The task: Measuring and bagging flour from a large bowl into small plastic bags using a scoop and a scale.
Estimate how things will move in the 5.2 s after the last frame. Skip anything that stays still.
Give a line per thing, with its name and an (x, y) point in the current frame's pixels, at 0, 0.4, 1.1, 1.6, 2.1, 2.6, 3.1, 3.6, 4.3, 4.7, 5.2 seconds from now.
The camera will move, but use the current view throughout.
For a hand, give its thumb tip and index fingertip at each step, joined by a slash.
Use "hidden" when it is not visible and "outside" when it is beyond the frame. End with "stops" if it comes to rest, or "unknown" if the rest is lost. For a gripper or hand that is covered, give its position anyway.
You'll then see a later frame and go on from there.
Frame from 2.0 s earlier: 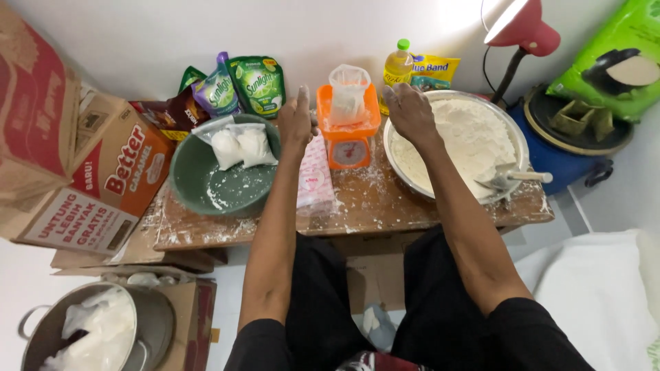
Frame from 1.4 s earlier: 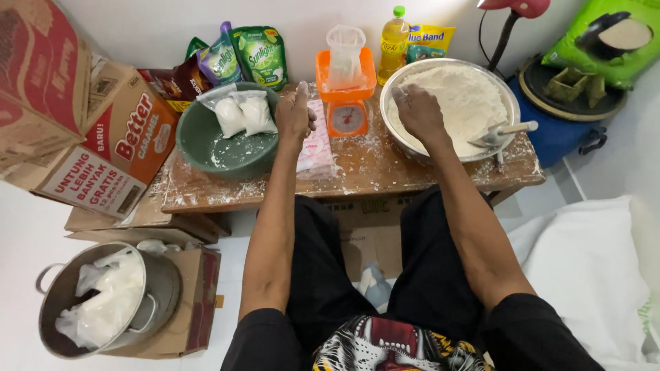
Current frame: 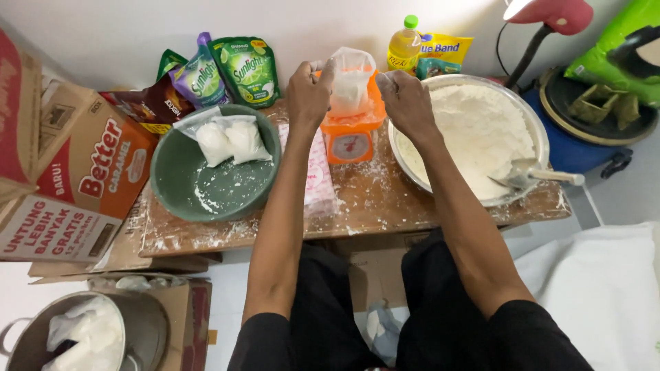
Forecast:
small clear plastic bag of flour: (351, 81) (349, 76) (351, 72) (381, 81) (444, 127) (455, 147) (450, 154) (452, 152) (452, 152) (453, 151) (459, 156)
metal flour scoop: (530, 175) (530, 175) (530, 175) (530, 175) (530, 175) (530, 175) (516, 183) (529, 185) (490, 175) (499, 177) (523, 179)
left hand: (331, 64)/(324, 69) (339, 43)/(334, 57) (341, 40)/(342, 52) (384, 49)/(379, 65) (460, 109)/(452, 105) (478, 128)/(469, 137) (469, 130)/(465, 136) (466, 131)/(462, 137) (465, 130)/(461, 137) (466, 132)/(463, 137) (475, 134)/(472, 139)
right hand: (381, 80)/(385, 84) (361, 50)/(373, 75) (367, 52)/(365, 67) (412, 62)/(407, 78) (484, 111)/(484, 131) (488, 131)/(486, 149) (556, 158)/(559, 168) (573, 170)/(571, 182) (521, 182)/(519, 192) (523, 191)/(531, 197) (557, 197)/(562, 195)

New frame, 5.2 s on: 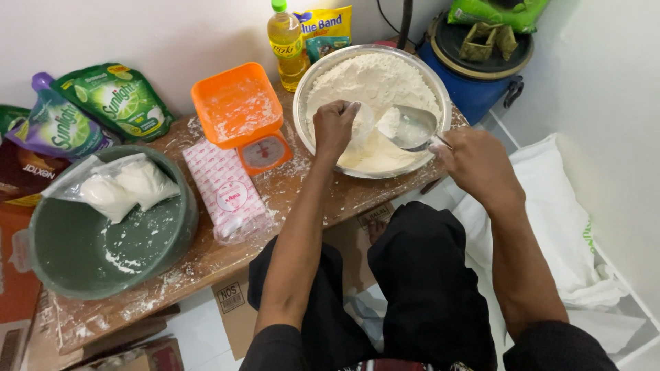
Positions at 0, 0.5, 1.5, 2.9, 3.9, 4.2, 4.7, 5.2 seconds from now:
small clear plastic bag of flour: (362, 126) (374, 129) (381, 133) (358, 125) (361, 124) (364, 120) (356, 111) (319, 86)
metal flour scoop: (420, 131) (403, 130) (434, 114) (428, 128) stops
left hand: (356, 107)/(356, 111) (372, 111)/(373, 114) (372, 110)/(372, 116) (356, 133)/(343, 121) (348, 106)/(349, 110) (355, 95)/(355, 100) (343, 83)/(345, 90) (294, 48)/(297, 56)
right hand: (438, 148)/(444, 143) (423, 138)/(434, 138) (448, 120)/(472, 123) (369, 121)/(373, 133) (372, 110)/(374, 117) (376, 95)/(378, 103) (386, 89)/(358, 115) (350, 66)/(336, 93)

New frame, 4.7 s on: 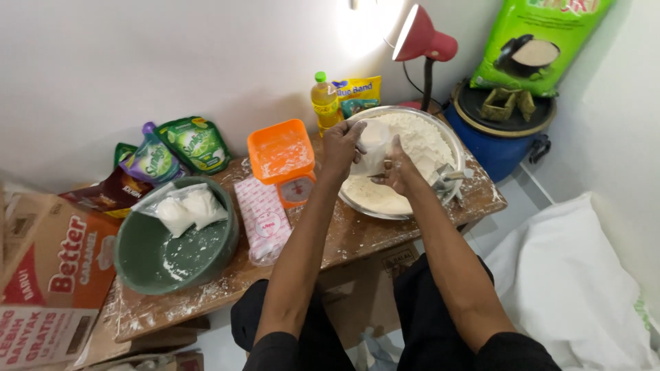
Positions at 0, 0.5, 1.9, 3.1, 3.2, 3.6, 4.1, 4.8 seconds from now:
small clear plastic bag of flour: (372, 148) (345, 124) (276, 133) (270, 129) stops
left hand: (359, 124)/(361, 130) (322, 97)/(325, 103) (241, 115)/(246, 126) (220, 209)/(236, 209) (221, 215)/(238, 214) (228, 224)/(239, 224) (238, 223)/(248, 229) (223, 128)/(224, 130)
right hand: (399, 133)/(377, 154) (368, 113)/(358, 134) (264, 117)/(273, 133) (348, 168)/(343, 176) (351, 173)/(347, 180) (358, 176)/(352, 181) (340, 180)/(335, 185) (278, 118)/(279, 131)

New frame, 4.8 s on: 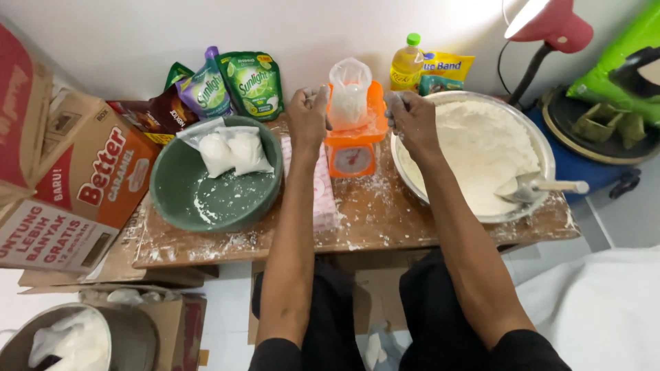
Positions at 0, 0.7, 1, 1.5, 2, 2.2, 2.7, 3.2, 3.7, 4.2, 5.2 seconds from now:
small clear plastic bag of flour: (349, 93) (351, 94) (352, 94) (372, 80) (429, 114) (445, 141) (453, 163) (456, 159) (455, 161) stops
metal flour scoop: (534, 187) (534, 187) (534, 187) (534, 187) (534, 187) (534, 187) (534, 187) (520, 195) (524, 190) (513, 187) (502, 185)
left hand: (324, 90)/(322, 93) (339, 67)/(341, 68) (338, 63)/(343, 68) (362, 48)/(366, 51) (438, 85)/(425, 97) (459, 116)/(448, 104) (484, 137)/(477, 143) (480, 136)/(474, 144) (477, 140)/(472, 146) stops
right hand: (393, 95)/(388, 109) (359, 70)/(359, 91) (361, 74)/(360, 85) (387, 58)/(385, 71) (464, 88)/(461, 100) (478, 118)/(477, 129) (493, 147)/(492, 162) (564, 179)/(565, 189) (580, 182)/(576, 194) (562, 181)/(555, 188) (532, 190)/(534, 191)

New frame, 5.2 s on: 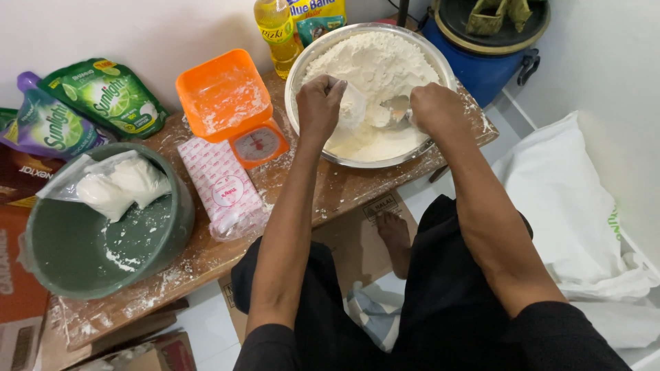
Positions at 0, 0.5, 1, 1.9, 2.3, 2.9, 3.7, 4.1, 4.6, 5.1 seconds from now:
small clear plastic bag of flour: (352, 107) (350, 109) (360, 111) (371, 116) (372, 117) (372, 113) (368, 114) (366, 105) (343, 95) (291, 76)
metal flour scoop: (402, 111) (411, 103) (431, 89) (397, 109) (439, 98) (433, 110) stops
left hand: (342, 84)/(342, 92) (338, 85)/(340, 93) (352, 88)/(351, 101) (367, 97)/(368, 106) (364, 92)/(365, 102) (368, 86)/(367, 100) (365, 85)/(364, 84) (348, 94)/(347, 93) (324, 67)/(326, 73) (245, 52)/(251, 60)
right hand: (420, 111)/(422, 111) (427, 112)/(431, 110) (457, 101)/(464, 85) (432, 100)/(434, 116) (494, 105)/(482, 114) (460, 95)/(461, 103) (381, 96)/(388, 114) (381, 89)/(382, 105) (366, 74)/(364, 91) (298, 48)/(301, 62)

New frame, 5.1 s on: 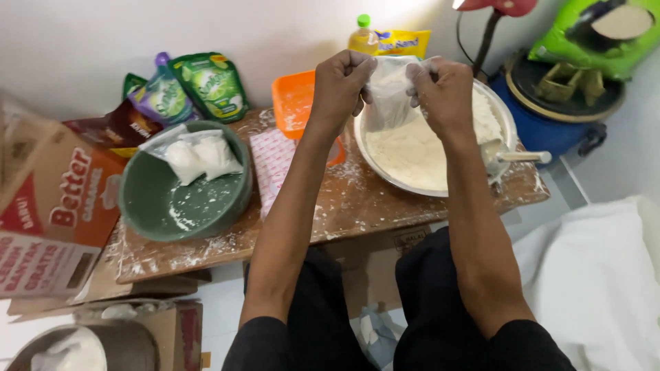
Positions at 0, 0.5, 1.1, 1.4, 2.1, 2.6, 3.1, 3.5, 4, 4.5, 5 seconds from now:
small clear plastic bag of flour: (388, 94) (321, 76) (304, 83) (302, 85) (304, 83) (304, 83) (304, 83) (304, 83) (304, 83) (304, 83) (307, 76)
left hand: (372, 63)/(373, 71) (283, 41)/(287, 48) (268, 53)/(271, 62) (261, 47)/(271, 68) (237, 122)/(255, 126) (251, 166)/(262, 170) (247, 171)/(260, 174) (252, 164)/(264, 166) (245, 134)/(251, 140) (255, 63)/(258, 65) (269, 56)/(276, 57)
right hand: (412, 70)/(411, 82) (325, 43)/(327, 57) (304, 57)/(312, 73) (297, 56)/(316, 80) (347, 111)/(347, 131) (383, 135)/(379, 151) (381, 138)/(378, 152) (368, 139)/(366, 150) (360, 117)/(357, 130) (327, 49)/(328, 61) (305, 50)/(306, 55)

